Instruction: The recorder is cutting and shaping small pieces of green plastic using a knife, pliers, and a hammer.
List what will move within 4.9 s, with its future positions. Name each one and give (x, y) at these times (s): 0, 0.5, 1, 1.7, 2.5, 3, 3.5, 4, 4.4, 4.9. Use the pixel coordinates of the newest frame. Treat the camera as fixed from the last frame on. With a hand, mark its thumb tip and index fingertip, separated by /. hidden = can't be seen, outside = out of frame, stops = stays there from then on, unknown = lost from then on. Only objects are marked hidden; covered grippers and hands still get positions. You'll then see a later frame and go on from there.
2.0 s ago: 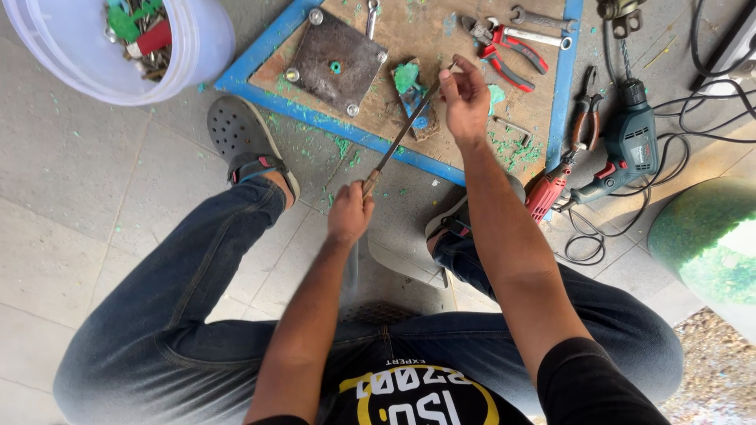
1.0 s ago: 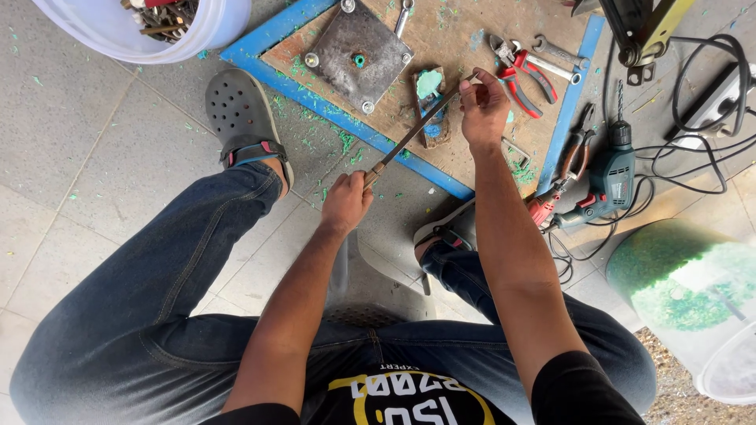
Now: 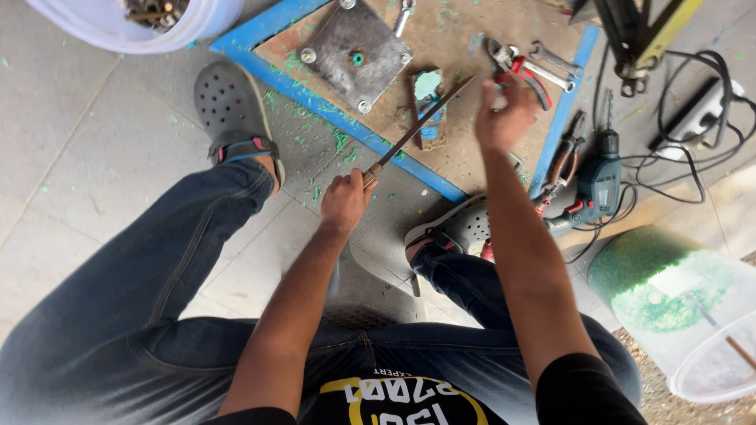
long knife with wooden handle: (412, 131) (410, 136) (408, 139) (405, 133) (401, 132) (392, 140) (406, 128) (328, 76) (311, 66) outside
red-handled cutting pliers: (516, 67) (530, 76) (486, 137) (469, 121) (473, 122) (455, 135) (496, 97) (512, 107) stops
orange-and-black-handled pliers: (568, 153) (568, 153) (568, 153) (568, 153) (568, 153) (568, 153) (568, 153) (568, 153) (568, 153) (586, 129)
green plastic tree-shaped piece: (428, 85) (428, 85) (428, 85) (428, 85) (428, 85) (428, 85) (428, 85) (414, 84) (459, 88) (462, 85)
left hand: (375, 183)/(357, 183) (374, 185)/(357, 185) (373, 184)/(356, 184) (371, 186)/(355, 182) (365, 180)/(349, 177) (367, 179)/(349, 176) (377, 186)/(363, 184) (334, 174)/(332, 181) (323, 165)/(321, 176) outside/(61, 231)
right hand: (486, 86)/(508, 74) (523, 108)/(555, 77) (493, 169)/(492, 156) (473, 146)/(475, 146) (475, 153)/(480, 152) (462, 153)/(471, 156) (484, 120)/(502, 126) (429, 107)/(438, 92) (473, 115)/(482, 112) (580, 131)/(590, 136)

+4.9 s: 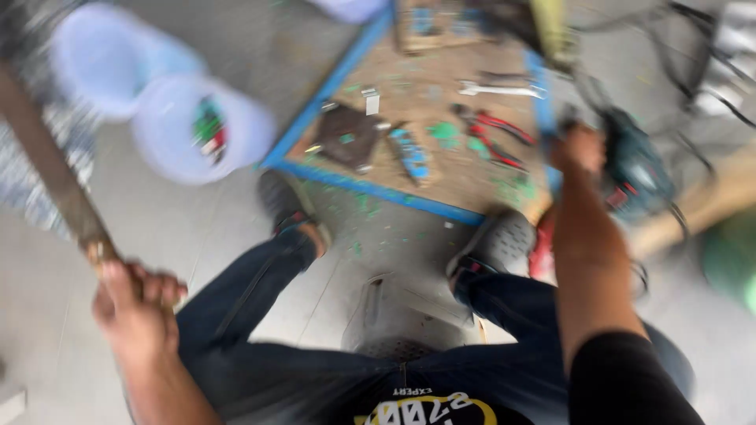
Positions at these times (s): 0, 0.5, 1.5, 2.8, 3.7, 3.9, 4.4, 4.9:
long knife with wooden handle: (57, 177) outside outside outside (381, 175) (381, 185) (387, 216) (397, 208)
orange-and-black-handled pliers: (572, 123) (560, 111) hidden (567, 149) stops
green plastic tree piece with sprue: hidden hidden hidden (425, 166) (414, 149) (411, 157) stops
left hand: (108, 267)/(141, 275) outside/(34, 343) outside/(21, 347) (18, 331)/(78, 321) (367, 245)/(358, 250) (369, 247)/(359, 249) (372, 254)/(360, 250) (373, 256)/(361, 251)
right hand: (569, 127)/(585, 127) (552, 132)/(581, 117) (203, 147)/(188, 128) (396, 192)/(414, 179) (425, 174)/(431, 162) (428, 177)/(431, 164) (436, 180)/(434, 169) (437, 171)/(441, 160)

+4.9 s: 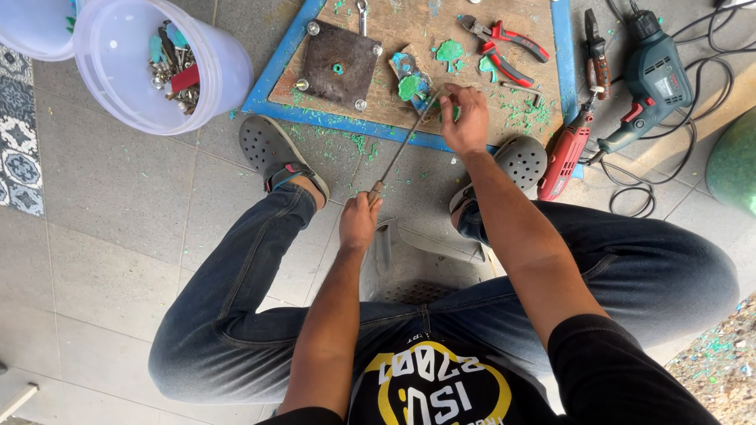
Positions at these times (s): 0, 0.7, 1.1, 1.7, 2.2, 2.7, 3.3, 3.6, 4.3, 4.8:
long knife with wooden handle: (402, 146) (410, 139) (410, 138) (415, 136) (414, 135) (409, 129) (403, 137) (402, 147) (408, 137) (407, 133)
orange-and-black-handled pliers: (595, 53) (595, 53) (595, 53) (595, 53) (616, 37) (591, 21) (446, 119) (476, 117) (478, 107) (463, 106)
left hand: (381, 201)/(367, 197) (394, 195)/(382, 197) (393, 195)/(381, 197) (388, 193)/(377, 189) (384, 190)/(371, 186) (386, 185)/(372, 181) (384, 190)/(372, 187) (383, 193)/(371, 190) (386, 189)/(373, 184) (384, 184)/(372, 185)
right hand: (444, 100)/(447, 85) (437, 88)/(449, 65) (432, 88)/(444, 65) (542, 67)/(557, 51) (600, 57)/(624, 43) (576, 47)/(587, 33) (439, 147)/(446, 130) (454, 135)/(467, 128) (449, 126)/(462, 121) (446, 120)/(458, 115)

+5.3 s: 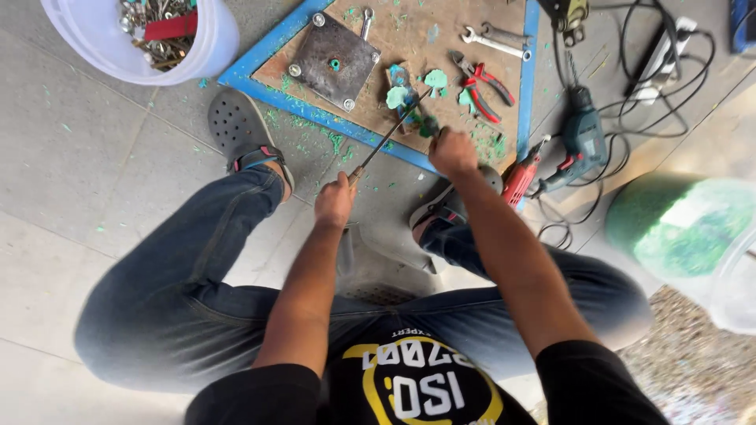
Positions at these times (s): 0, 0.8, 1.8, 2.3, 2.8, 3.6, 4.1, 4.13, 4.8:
long knife with wooden handle: (385, 139) (372, 156) (387, 123) (396, 105) (394, 145) (394, 140) (375, 168) (365, 181) (389, 128)
orange-and-black-handled pliers: (426, 123) (460, 114) (467, 117) (461, 100) (497, 124) (548, 73) stops
left hand: (355, 189)/(343, 183) (361, 185)/(348, 185) (368, 160)/(353, 156) (367, 156)/(353, 150) (373, 183)/(359, 181) (372, 183)/(362, 180) (363, 199)/(351, 192) (361, 198)/(349, 190) (361, 181)/(347, 177)
right hand: (430, 137)/(443, 134) (448, 131)/(460, 135) (466, 159)/(460, 177) (453, 137)/(452, 162) (502, 138)/(500, 154) outside unknown

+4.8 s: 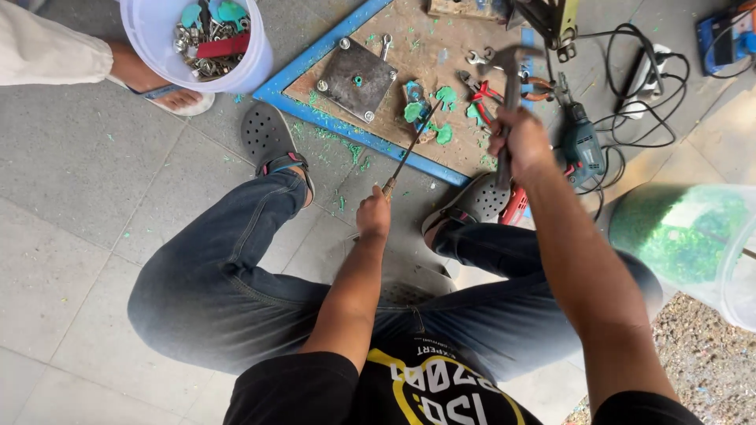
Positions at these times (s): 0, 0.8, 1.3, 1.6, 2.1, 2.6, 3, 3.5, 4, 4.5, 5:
long knife with wooden handle: (410, 149) (416, 153) (414, 153) (411, 159) (411, 161) (415, 153) (425, 150) (400, 84) (461, 96) (477, 107) (469, 101)
claw hammer: (510, 100) (517, 106) (494, 111) (467, 132) (455, 138) (481, 114) (487, 122) (510, 126) (525, 129) (521, 144) (525, 142)
green plastic tree piece with sprue: (412, 112) (412, 112) (412, 112) (412, 112) (412, 112) (412, 112) (412, 112) (458, 150) (477, 180) (463, 199) (469, 202)
small green plastic tree-shaped piece: (443, 133) (443, 133) (443, 133) (443, 133) (443, 133) (443, 133) (443, 133) (483, 154) (503, 170) (499, 182) (501, 180)
left hand: (388, 198)/(376, 196) (395, 203)/(383, 200) (396, 203)/(384, 204) (393, 204)/(381, 202) (392, 206)/(381, 204) (401, 202)/(395, 208) (409, 197)/(402, 206) (426, 159)/(425, 158) (468, 176)/(449, 172) (463, 192)/(448, 185) (469, 191)/(450, 183)
right hand: (504, 108)/(502, 114) (483, 134)/(488, 139) (481, 133)/(490, 142) (466, 149)/(477, 152) (459, 154)/(471, 156) (458, 139)/(477, 144) (463, 148)/(474, 150) (481, 151)/(495, 152) (500, 162)/(515, 156) (496, 178)/(511, 175) (499, 176)/(512, 168)

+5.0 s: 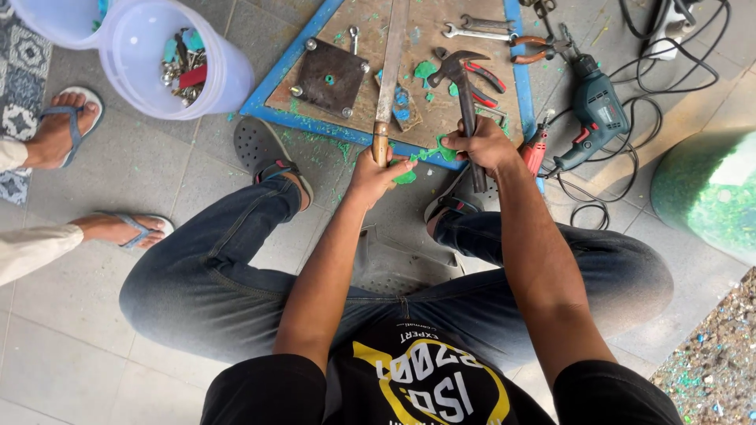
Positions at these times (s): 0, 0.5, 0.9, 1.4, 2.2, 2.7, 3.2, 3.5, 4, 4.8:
long knife with wooden handle: (391, 71) (389, 65) (383, 84) (381, 88) (394, 30) (371, 40) (373, 104) (375, 110) (369, 110) (415, 70)
claw hammer: (465, 104) (433, 107) (424, 126) (418, 121) (498, 108) (495, 95) (497, 97) (492, 95) (491, 105) (460, 146)
green plastic tree piece with sprue: (405, 175) (400, 170) (397, 183) (403, 185) (409, 125) (438, 78) stops
small green plastic tree-shaped piece: (446, 148) hidden hidden hidden (450, 132) (447, 98) (462, 101) (458, 104) (466, 105) (432, 137)
left hand: (408, 164)/(388, 158) (406, 160)/(386, 154) (403, 171)/(384, 166) (410, 173)/(394, 169) (415, 110)/(401, 108) (395, 110)/(390, 108) (383, 157)/(372, 166) (377, 156)/(370, 170) (373, 161)/(366, 176) (423, 143)/(412, 144)
right hand: (443, 144)/(459, 134) (414, 157)/(428, 143) (417, 170)/(421, 154) (420, 166)/(422, 160) (476, 111)/(471, 115) (454, 108)/(471, 111) (465, 105)/(484, 109) (453, 102)/(479, 107) (460, 102)/(478, 107) (435, 135)/(439, 143)

